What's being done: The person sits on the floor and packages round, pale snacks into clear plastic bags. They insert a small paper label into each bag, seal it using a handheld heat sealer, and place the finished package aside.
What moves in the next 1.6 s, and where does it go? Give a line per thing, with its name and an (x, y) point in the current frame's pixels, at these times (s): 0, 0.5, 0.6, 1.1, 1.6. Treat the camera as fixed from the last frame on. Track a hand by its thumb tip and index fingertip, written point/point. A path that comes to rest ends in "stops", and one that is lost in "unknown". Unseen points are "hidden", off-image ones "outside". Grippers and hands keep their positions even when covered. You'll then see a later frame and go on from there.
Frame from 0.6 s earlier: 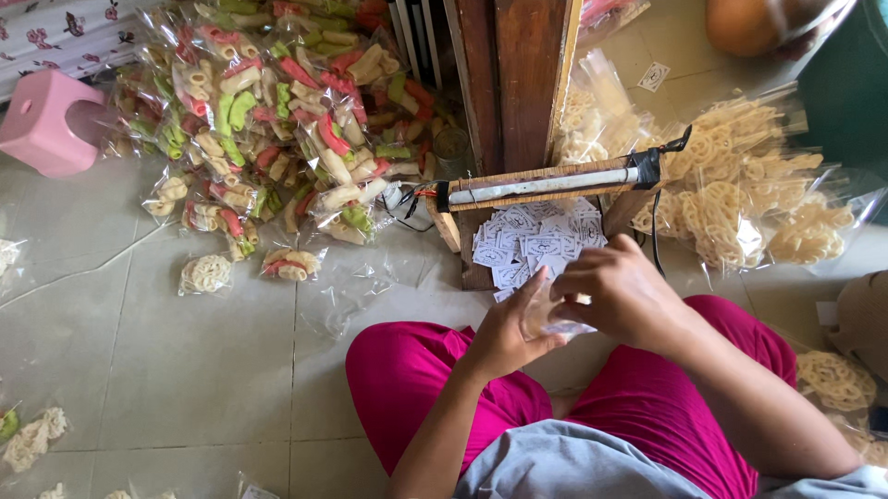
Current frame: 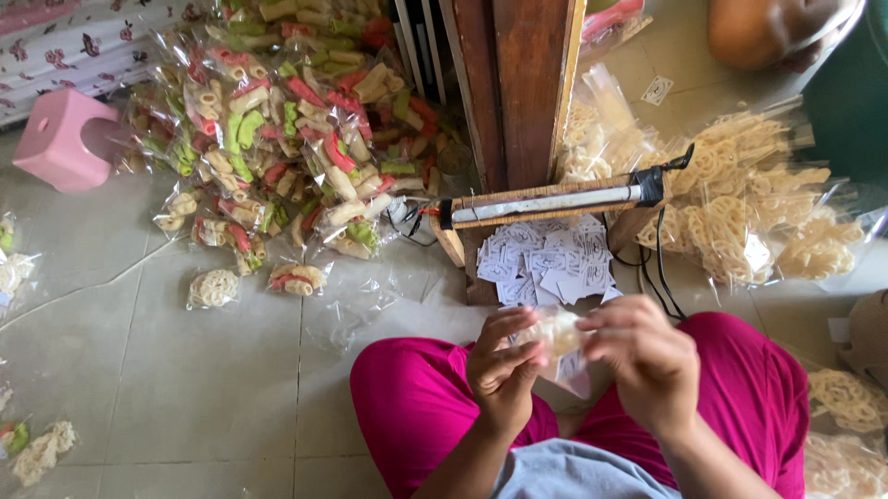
clear plastic bag of round pale snacks with label: (555, 344) (560, 331) (561, 324) (549, 296) (548, 272)
left hand: (535, 351)/(532, 340) (523, 317)/(535, 315) (529, 320)/(532, 307) (507, 255)/(505, 258) (499, 231)/(497, 235)
right hand: (601, 340)/(595, 347) (606, 302)/(586, 298) (589, 304)/(583, 288) (589, 244)/(591, 251) (587, 217)/(591, 223)

